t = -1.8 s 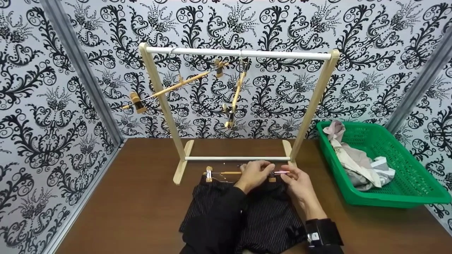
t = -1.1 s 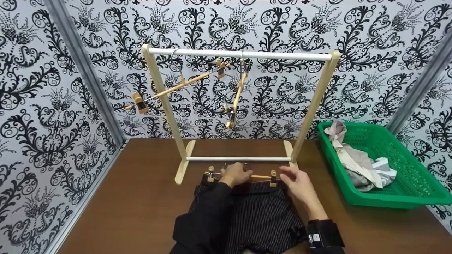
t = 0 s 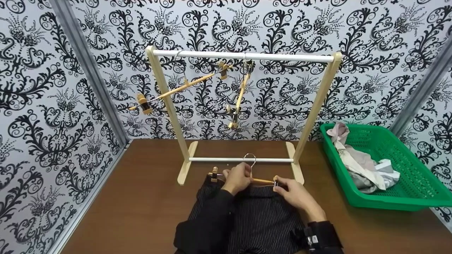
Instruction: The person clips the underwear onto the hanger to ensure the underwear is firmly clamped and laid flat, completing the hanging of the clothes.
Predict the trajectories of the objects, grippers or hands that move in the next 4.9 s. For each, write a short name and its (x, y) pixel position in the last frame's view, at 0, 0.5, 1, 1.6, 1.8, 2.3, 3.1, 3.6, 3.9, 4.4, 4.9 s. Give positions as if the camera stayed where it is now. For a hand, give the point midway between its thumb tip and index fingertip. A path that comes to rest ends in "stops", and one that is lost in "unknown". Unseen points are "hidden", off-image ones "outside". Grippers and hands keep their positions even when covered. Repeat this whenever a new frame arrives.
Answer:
wooden clip hanger: (249, 180) (249, 180) (249, 181) (257, 166) (265, 161) (279, 149) (282, 140) (285, 138) (290, 126) (313, 106) (316, 99)
black pinstriped underwear: (251, 217) (252, 217) (251, 218) (257, 213) (265, 210) (277, 201) (282, 191) (283, 191) (283, 181) (299, 161) (304, 152)
left hand: (253, 177) (251, 182) (250, 182) (255, 162) (262, 157) (276, 146) (272, 133) (290, 136) (292, 118) (315, 92) (318, 81)
right hand: (277, 184) (276, 186) (276, 187) (292, 170) (303, 164) (315, 163) (317, 155) (305, 160) (306, 154) (323, 132) (323, 121)

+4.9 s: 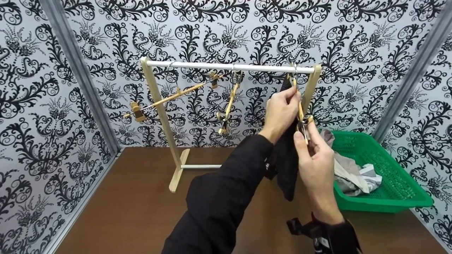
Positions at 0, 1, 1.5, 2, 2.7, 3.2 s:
black pinstriped underwear: (285, 154) (286, 151) (285, 154) (286, 160) (282, 143) (282, 143)
left hand: (301, 90) (298, 94) (294, 96) (290, 108) (302, 156) (350, 192)
right hand: (306, 127) (303, 128) (303, 128) (301, 134) (322, 145) (345, 154)

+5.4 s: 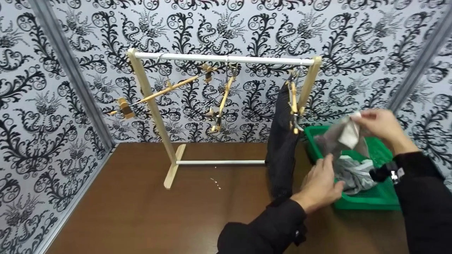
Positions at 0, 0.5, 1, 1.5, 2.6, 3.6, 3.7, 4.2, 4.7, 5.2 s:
pink underwear with cream waistband: (342, 140) (351, 139) (329, 182) (263, 204) (232, 225) (229, 214) stops
left hand: (340, 169) (334, 156) (305, 196) (225, 195) (222, 238) (215, 219) (213, 217) (216, 228) (214, 228) (212, 225)
right hand: (353, 120) (376, 99) (356, 141) (308, 173) (238, 178) (251, 216) (251, 215) (260, 228) (252, 221) (250, 217)

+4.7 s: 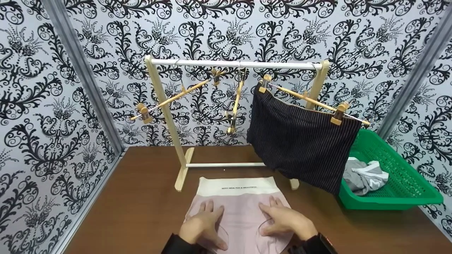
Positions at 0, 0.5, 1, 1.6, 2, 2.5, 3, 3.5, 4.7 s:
wooden clip hanger: (237, 99) (237, 99) (237, 99) (237, 99) (239, 101) (242, 101) (241, 106) (246, 117) (242, 137)
left hand: (225, 228) (224, 225) (214, 161) (228, 104) (243, 96) (245, 93) (245, 104) (252, 121) (210, 135)
right hand: (262, 221) (261, 217) (246, 151) (234, 121) (238, 122) (242, 123) (252, 141) (255, 156) (277, 149)

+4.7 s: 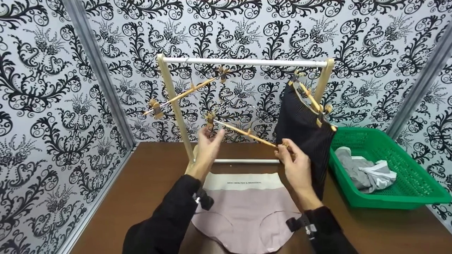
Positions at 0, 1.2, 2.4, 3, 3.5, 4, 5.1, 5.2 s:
wooden clip hanger: (248, 134) (240, 162) (245, 174) stops
left hand: (217, 130) (208, 157) unknown
right hand: (282, 145) (272, 160) (273, 171) (273, 172) (272, 169) (235, 171) (214, 170) (214, 168)

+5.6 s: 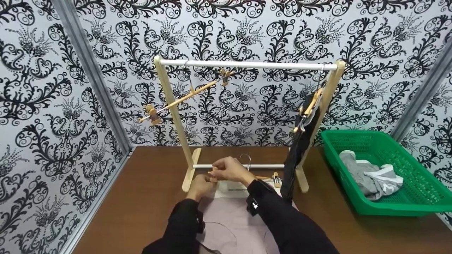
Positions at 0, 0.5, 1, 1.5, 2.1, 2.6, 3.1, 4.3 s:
pink underwear with cream waistband: (232, 217) (232, 217) (232, 216) (232, 217) (232, 217) (231, 217) (231, 218) (252, 217)
right hand: (213, 171) (214, 172) (214, 172) (214, 170) (215, 172) (215, 175) (212, 176) (283, 191)

